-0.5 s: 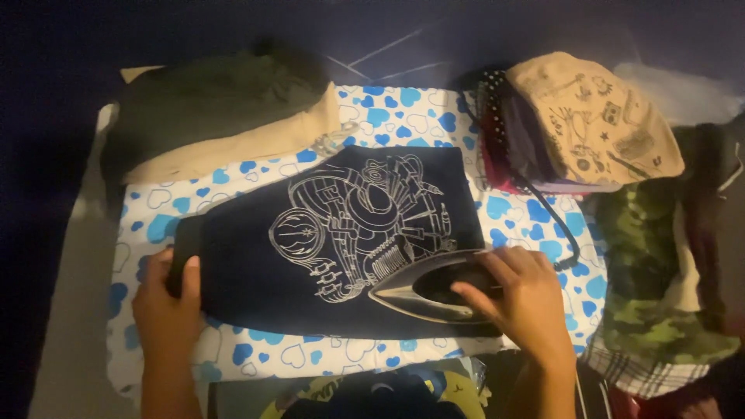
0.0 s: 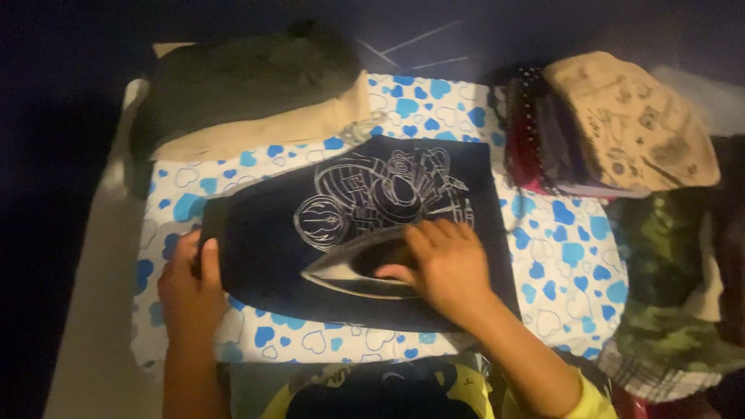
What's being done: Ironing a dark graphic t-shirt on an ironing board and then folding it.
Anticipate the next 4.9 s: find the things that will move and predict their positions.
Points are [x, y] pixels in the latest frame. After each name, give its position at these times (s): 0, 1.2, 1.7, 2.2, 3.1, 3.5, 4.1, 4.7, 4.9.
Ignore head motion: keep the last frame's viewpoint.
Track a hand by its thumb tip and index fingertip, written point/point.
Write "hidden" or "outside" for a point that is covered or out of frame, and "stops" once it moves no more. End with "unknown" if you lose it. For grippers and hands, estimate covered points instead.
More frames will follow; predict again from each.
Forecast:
black and silver clothes iron: [375, 263] [398, 173] [309, 192] [418, 169] [448, 251] [443, 178] [353, 185] [388, 270] [451, 294]
navy garment with white graphic: [363, 233] [361, 248] [325, 265] [325, 265] [360, 230] [366, 234] [357, 241] [351, 230] [347, 233]
right hand: [381, 276]/[411, 245] [393, 164]/[425, 147] [292, 189]/[322, 161] [398, 158]/[432, 145] [449, 248]/[491, 241] [445, 167]/[488, 170] [343, 181]/[378, 163] [381, 281]/[426, 264] [452, 299]/[486, 284]

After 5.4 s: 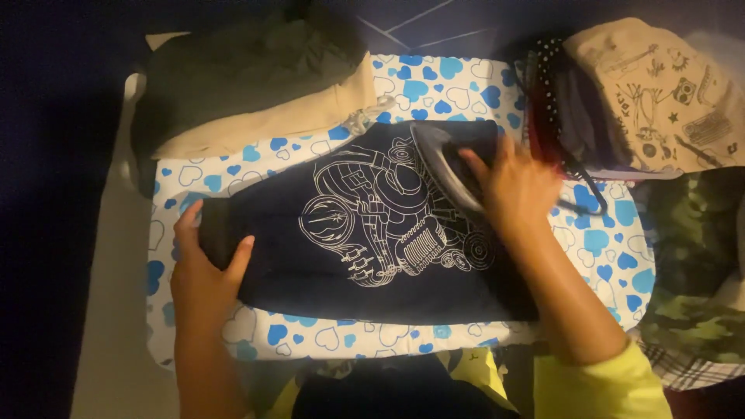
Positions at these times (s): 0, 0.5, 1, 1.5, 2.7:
black and silver clothes iron: [456, 166] [440, 92] [447, 75] [460, 74] [460, 74]
navy garment with white graphic: [370, 223] [370, 225] [369, 224] [379, 232] [366, 241]
left hand: [249, 241]/[198, 204] [241, 236]/[199, 207] [240, 238]/[196, 203] [409, 202]/[412, 168] [370, 157]/[374, 147]
right hand: [463, 152]/[508, 143] [428, 73]/[477, 63] [432, 116]/[461, 78] [434, 165]/[428, 139] [469, 160]/[473, 142]

